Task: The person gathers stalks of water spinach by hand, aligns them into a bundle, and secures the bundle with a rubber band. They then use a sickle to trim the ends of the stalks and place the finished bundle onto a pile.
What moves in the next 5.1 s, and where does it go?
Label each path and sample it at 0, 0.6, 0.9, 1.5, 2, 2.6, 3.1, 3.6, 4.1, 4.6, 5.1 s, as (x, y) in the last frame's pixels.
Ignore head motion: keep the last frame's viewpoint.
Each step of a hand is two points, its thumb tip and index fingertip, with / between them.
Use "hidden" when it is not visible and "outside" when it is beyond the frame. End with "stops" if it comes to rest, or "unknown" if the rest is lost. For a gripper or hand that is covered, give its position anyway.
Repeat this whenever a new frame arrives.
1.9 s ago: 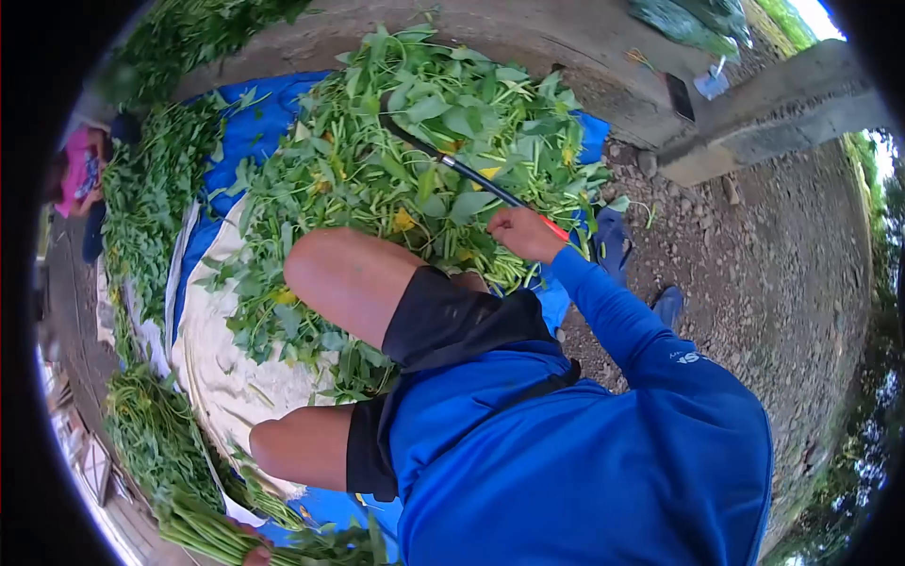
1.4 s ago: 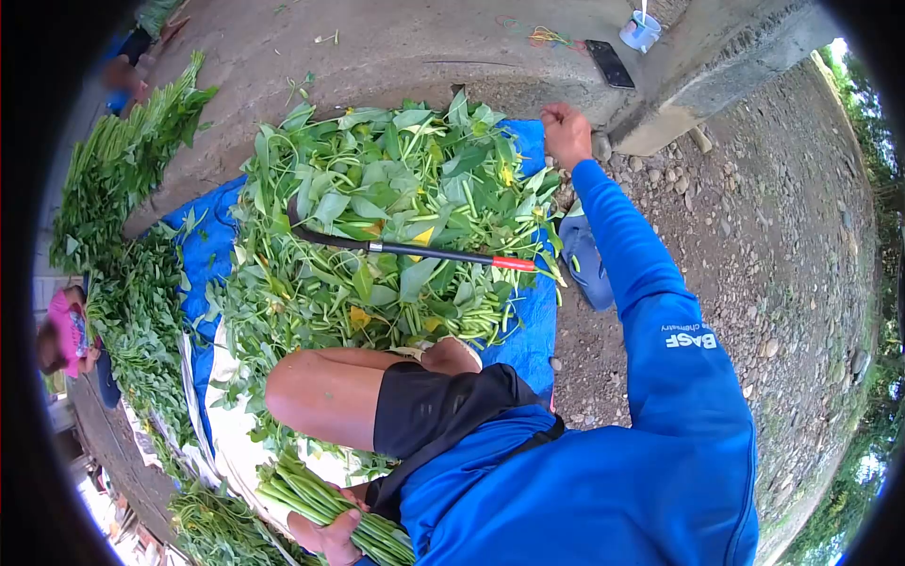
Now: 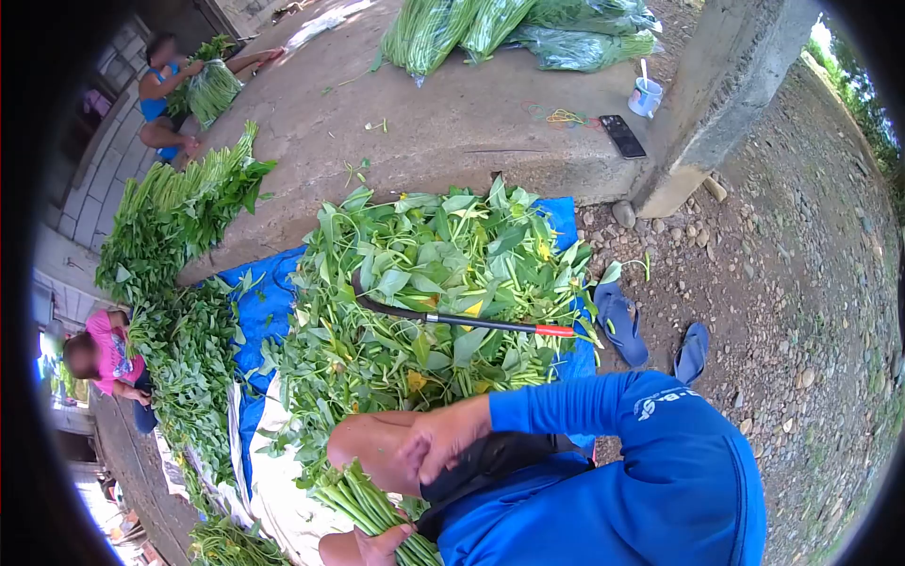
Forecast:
thick bundle of water spinach: (396, 535) (417, 565) (414, 549) (417, 548) (425, 531) (418, 561) (394, 560) (407, 556) outside outside outside
red rubber band: hidden hidden hidden hidden (413, 466) (394, 509) (379, 541) (393, 546) (371, 558) (341, 560) hidden
left hand: (407, 528)/(386, 499) (408, 552)/(359, 512) (322, 515)/(350, 485) (366, 501)/(369, 509) (381, 487)/(374, 500) (386, 529)/(400, 530) (335, 543)/(372, 539) (385, 557)/(363, 526) outside/(377, 546) outside/(332, 552) unknown
right hand: (419, 471)/(390, 460) (373, 541)/(349, 505) (382, 540)/(354, 510) (407, 535)/(372, 495) (422, 467)/(387, 454) outside (376, 487)/(392, 510) (376, 508)/(381, 528) (348, 525)/(350, 533) outside/(290, 562) (271, 561)/(260, 544)

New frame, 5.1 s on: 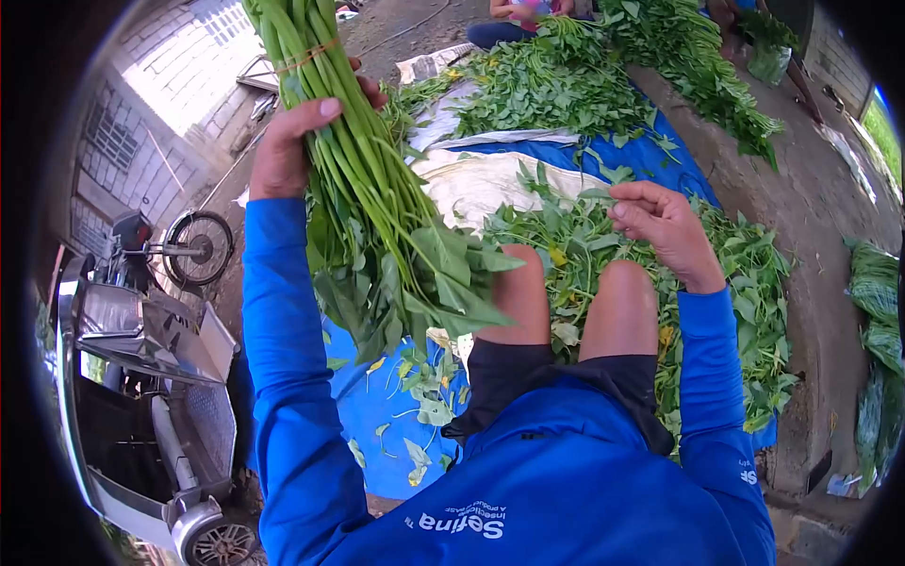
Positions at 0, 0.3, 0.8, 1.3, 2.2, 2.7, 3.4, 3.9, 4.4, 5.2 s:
thick bundle of water spinach: (365, 177) (351, 101) (515, 91) (577, 140) (565, 144) (574, 153) (561, 174) (604, 189) hidden hidden
red rubber band: (305, 58) outside outside (553, 37) (545, 85) (550, 100) (556, 101) (602, 128) hidden hidden
left hand: (338, 109)/(364, 71) outside outside (602, 59)/(567, 31) (577, 81)/(567, 72) (591, 95)/(567, 76) (583, 109)/(574, 80) (521, 92)/(516, 93) (383, 176)/(378, 179) (378, 292)/(376, 300)
right hand: (618, 210)/(609, 193) (651, 107)/(642, 60) (499, 124)/outside outside (552, 150)/(580, 102) (568, 42)/(583, 31) (552, 224)/(574, 165) (591, 224)/(621, 178) (708, 56)/(712, 59) (663, 226)/(667, 221)

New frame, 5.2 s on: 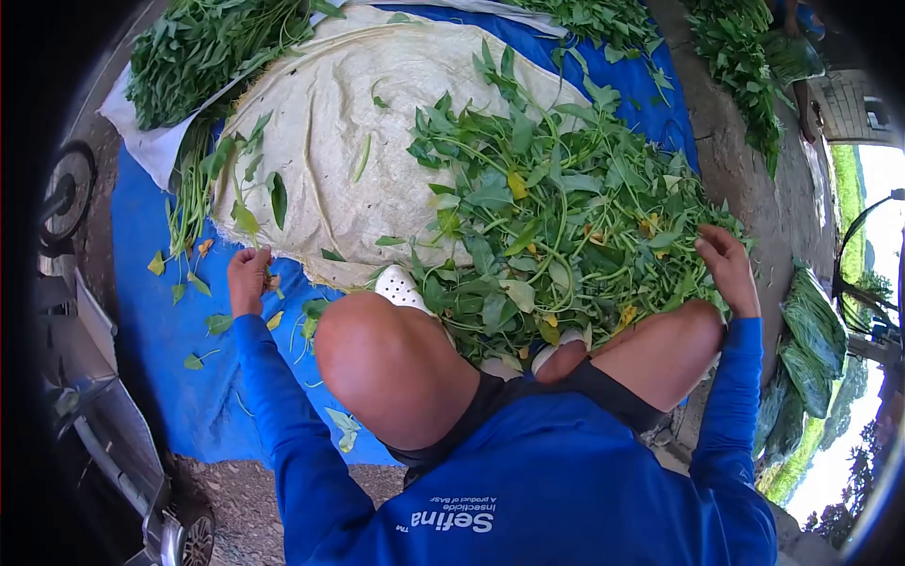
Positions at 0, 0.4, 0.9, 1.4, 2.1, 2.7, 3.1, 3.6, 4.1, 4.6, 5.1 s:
loose bunch of leafy water spinach stalks: (190, 191) (190, 191) (190, 191) (190, 191) (190, 191) (176, 182) (104, 272) (104, 482) (117, 500) (112, 427) (525, 58)
cream woven sack with yellow frayed edge: (361, 149) (361, 149) (361, 149) (361, 149) (361, 149) (361, 149) (303, 135) (475, 236) stops
left hand: (266, 246)/(265, 257) (386, 260)/(380, 242) (287, 360)/(277, 358) (240, 267)/(231, 270) (202, 214)/(174, 200) (174, 226)/(172, 226) (100, 329)/(104, 318) unknown
right hand: (699, 246)/(698, 231) (489, 250)/(451, 242) (485, 285)/(483, 285) (482, 291)/(481, 285) (467, 278)/(472, 279) (473, 252)/(476, 250) (514, 263)/(514, 250) (505, 271)/(497, 271) (496, 294)/(493, 293) (499, 265)/(495, 260) (602, 252)/(593, 247)

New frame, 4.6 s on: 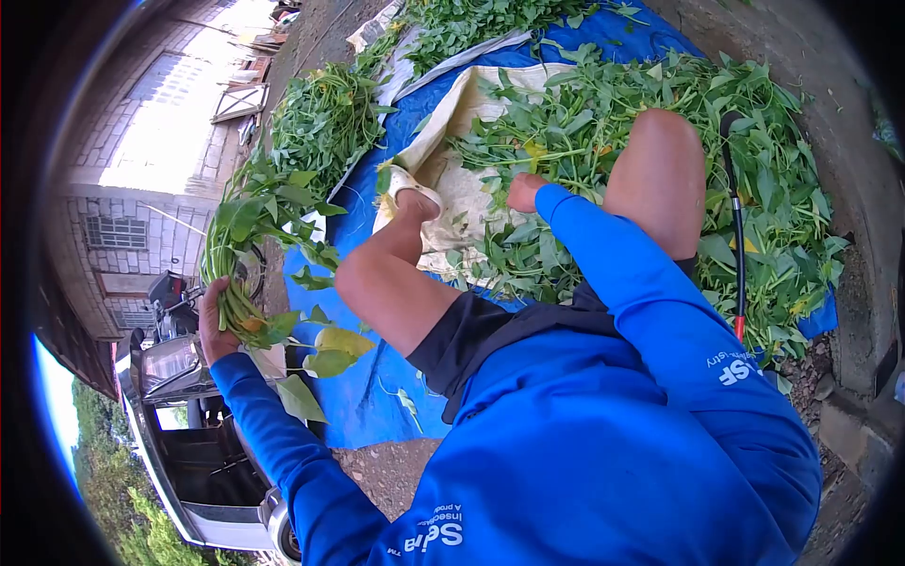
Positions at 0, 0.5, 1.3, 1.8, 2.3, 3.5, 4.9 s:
loose bunch of leafy water spinach stalks: (247, 248) (354, 89) (453, 131) stops
small bunch of a few water spinach stalks: hidden hidden hidden hidden hidden (447, 111) (411, 172)
left hand: (221, 277)/(227, 275) (350, 116)/(361, 110) (492, 177)/(493, 179) (394, 151)/(395, 151) (407, 174)/(402, 172) (452, 115)/(465, 124) (411, 166)/(426, 174)
right hand: (518, 202)/(520, 203) (555, 142)/(557, 146) (726, 88)/(738, 99) (539, 172)/(541, 174) (504, 181)/(510, 182) (483, 159)/(485, 159) (501, 115)/(502, 119)

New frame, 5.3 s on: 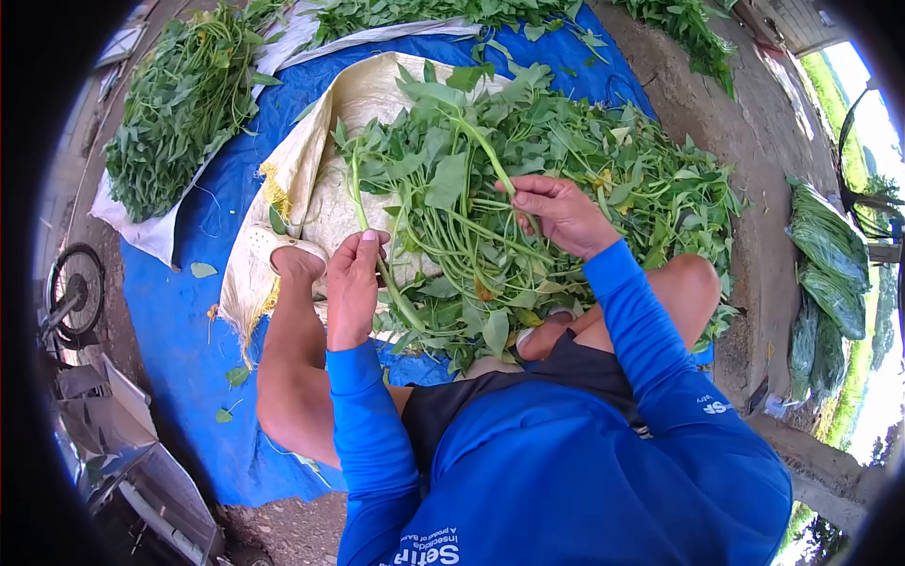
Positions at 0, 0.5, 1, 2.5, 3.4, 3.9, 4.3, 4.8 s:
small bunch of a few water spinach stalks: (369, 238) (432, 234) (427, 241) (341, 254) (370, 228) (357, 254) (354, 265) (318, 250)
left hand: (370, 231)/(388, 241) (431, 235)/(445, 243) (423, 240)/(436, 246) (349, 237)/(355, 252) (387, 226)/(400, 245) (345, 225)/(363, 247) (319, 228)/(345, 249) (291, 212)/(312, 237)
right hand: (512, 193)/(496, 182) (450, 272)/(444, 258) (464, 297)/(455, 298) (479, 187)/(479, 187) (469, 240)/(461, 232) (464, 315)/(459, 310) (461, 305)/(451, 315) (570, 274)/(577, 268)

